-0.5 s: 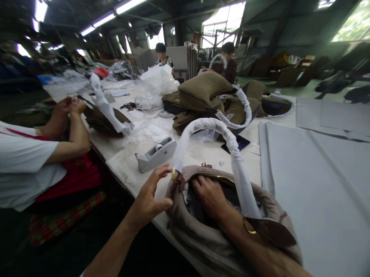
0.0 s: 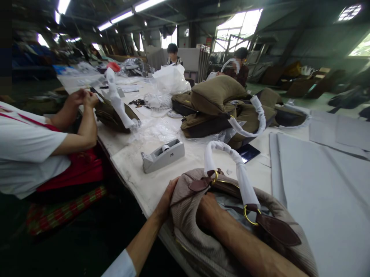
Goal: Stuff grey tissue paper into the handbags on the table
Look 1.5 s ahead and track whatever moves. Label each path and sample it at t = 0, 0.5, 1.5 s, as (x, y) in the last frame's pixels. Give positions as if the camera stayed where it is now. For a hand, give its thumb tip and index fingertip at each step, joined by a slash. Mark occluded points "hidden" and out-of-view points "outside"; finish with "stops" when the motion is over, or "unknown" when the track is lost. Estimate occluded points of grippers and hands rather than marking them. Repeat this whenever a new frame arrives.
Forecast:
taupe handbag with white-wrapped handle: (237, 227) (242, 234) (242, 231)
left hand: (173, 180)/(184, 176) (172, 198)/(179, 190) (214, 199)/(209, 207)
right hand: (193, 208)/(191, 208) (222, 179)/(217, 181) (230, 225)/(215, 210)

